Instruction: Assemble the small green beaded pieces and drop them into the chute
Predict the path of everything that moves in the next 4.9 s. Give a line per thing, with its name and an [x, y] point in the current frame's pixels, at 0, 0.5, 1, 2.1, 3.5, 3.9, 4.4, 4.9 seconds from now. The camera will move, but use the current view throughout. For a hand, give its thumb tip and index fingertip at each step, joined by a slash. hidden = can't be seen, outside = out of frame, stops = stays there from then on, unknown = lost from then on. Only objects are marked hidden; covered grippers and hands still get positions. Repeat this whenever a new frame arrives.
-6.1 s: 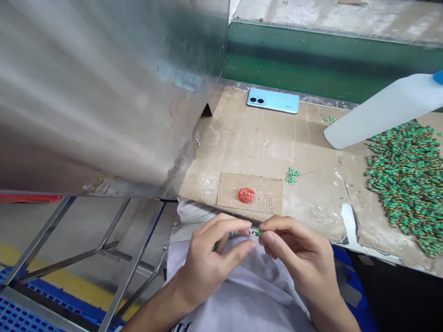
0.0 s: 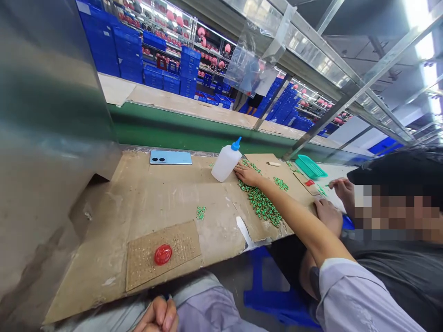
tiny green bead pin: hidden hidden hidden hidden [171, 253] [169, 255] [197, 240] [198, 253]
right hand: [232, 176]/[231, 169] [247, 204]/[239, 196] [204, 212]/[202, 214] [180, 298]/[164, 305] [177, 251]/[175, 258] [172, 253]/[173, 261] [200, 238]/[201, 245] [200, 252]/[203, 258]

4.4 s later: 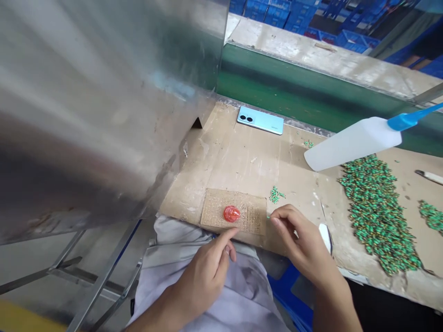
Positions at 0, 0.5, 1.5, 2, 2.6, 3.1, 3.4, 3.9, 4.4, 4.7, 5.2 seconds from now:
green and gold beaded piece: hidden hidden hidden hidden [227, 256] [232, 261] [232, 263] [234, 268] [233, 272] stops
tiny green bead pin: [269, 218] [262, 228] [262, 228] [276, 254] [244, 257] [236, 257] hidden hidden hidden hidden hidden
left hand: [226, 249]/[240, 232] [230, 252]/[244, 236] [229, 250]/[244, 235] [238, 256]/[231, 259] [232, 255]/[227, 250] [236, 263]/[231, 257] [235, 264]/[232, 261] [238, 270]/[234, 267] [240, 273]/[234, 272] [239, 271]/[233, 274] [242, 284]/[235, 271]
right hand: [274, 219]/[272, 225] [265, 229]/[265, 235] [266, 228]/[267, 235] [280, 255]/[276, 259] [249, 257]/[248, 265] [240, 260]/[237, 268] [238, 260]/[237, 269] [238, 261]/[238, 272] [237, 266]/[239, 277] [235, 267]/[235, 280] [240, 277]/[237, 281]

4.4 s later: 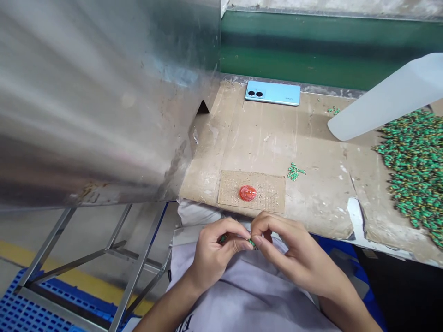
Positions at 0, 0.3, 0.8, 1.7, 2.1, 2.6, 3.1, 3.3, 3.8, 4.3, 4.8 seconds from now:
green and gold beaded piece: [251, 243] [251, 244] [252, 243] [249, 238] [251, 238] [247, 236] [253, 235] [248, 236] [259, 235] hidden hidden
green and gold beaded piece: [223, 239] hidden hidden [222, 244] [222, 245] [224, 241] [228, 241] [225, 243] [236, 238] [239, 236] [224, 257]
left hand: [258, 242]/[252, 243] [257, 241]/[252, 244] [260, 251]/[253, 241] [244, 238]/[251, 241] [245, 240]/[254, 240] [243, 238]/[245, 244] [245, 238]/[251, 238] [241, 237]/[248, 239] [254, 235]/[255, 240] [247, 240]/[244, 225] [226, 248]/[224, 246]
right hand: [255, 237]/[258, 247] [253, 238]/[254, 249] [258, 247]/[256, 249] [259, 240]/[256, 248] [259, 240]/[257, 247] [256, 241]/[250, 245] [258, 242]/[253, 243] [262, 244]/[254, 246] [269, 242]/[260, 244] outside [306, 172]/[304, 172]

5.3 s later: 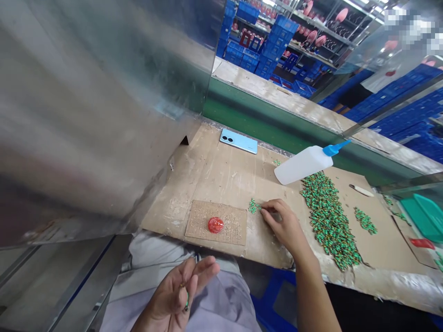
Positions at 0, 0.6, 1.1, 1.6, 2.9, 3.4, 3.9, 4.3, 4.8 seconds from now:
green and gold beaded piece: [186, 305] hidden hidden [200, 273] hidden hidden hidden hidden hidden
left hand: [189, 288]/[186, 284] [208, 275]/[208, 275] [220, 261]/[229, 264] [217, 268]/[222, 279] [200, 261]/[217, 241] [198, 262]/[216, 239] stops
right hand: [262, 208]/[261, 209] [269, 208]/[265, 211] [231, 267]/[221, 264] [225, 273]/[217, 274] [243, 224]/[241, 228] [247, 234]/[247, 241] [246, 232]/[246, 237] [246, 230]/[247, 236] [247, 227]/[247, 234]

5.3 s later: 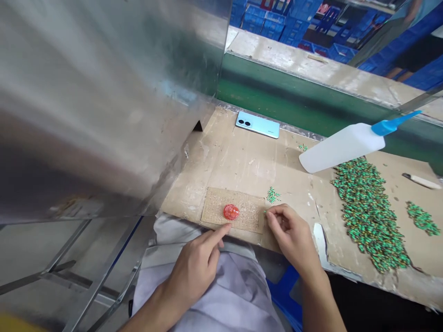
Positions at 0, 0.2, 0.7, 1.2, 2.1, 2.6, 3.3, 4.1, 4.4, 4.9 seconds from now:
green and gold beaded piece: hidden [220, 254] [211, 254] [219, 259] [226, 263] [225, 269] [226, 283] [231, 279] [229, 278] [226, 279]
tiny green bead pin: hidden hidden [244, 249] [230, 248] [229, 259] hidden hidden hidden hidden hidden
left hand: [212, 245]/[230, 225] [226, 256]/[231, 237] [221, 259]/[215, 257] [228, 268]/[214, 258] [234, 276]/[227, 263] [235, 273]/[229, 270] [236, 288]/[225, 286] [232, 290]/[237, 276] [222, 279]/[232, 277] [222, 277]/[224, 289]
right hand: [269, 213]/[268, 218] [277, 222]/[275, 226] [247, 248]/[245, 256] [233, 246]/[231, 254] [229, 258]/[229, 269] [228, 264]/[232, 278] [228, 281]/[229, 291] [240, 288]/[228, 285] [245, 284]/[227, 288] [234, 282]/[229, 286]

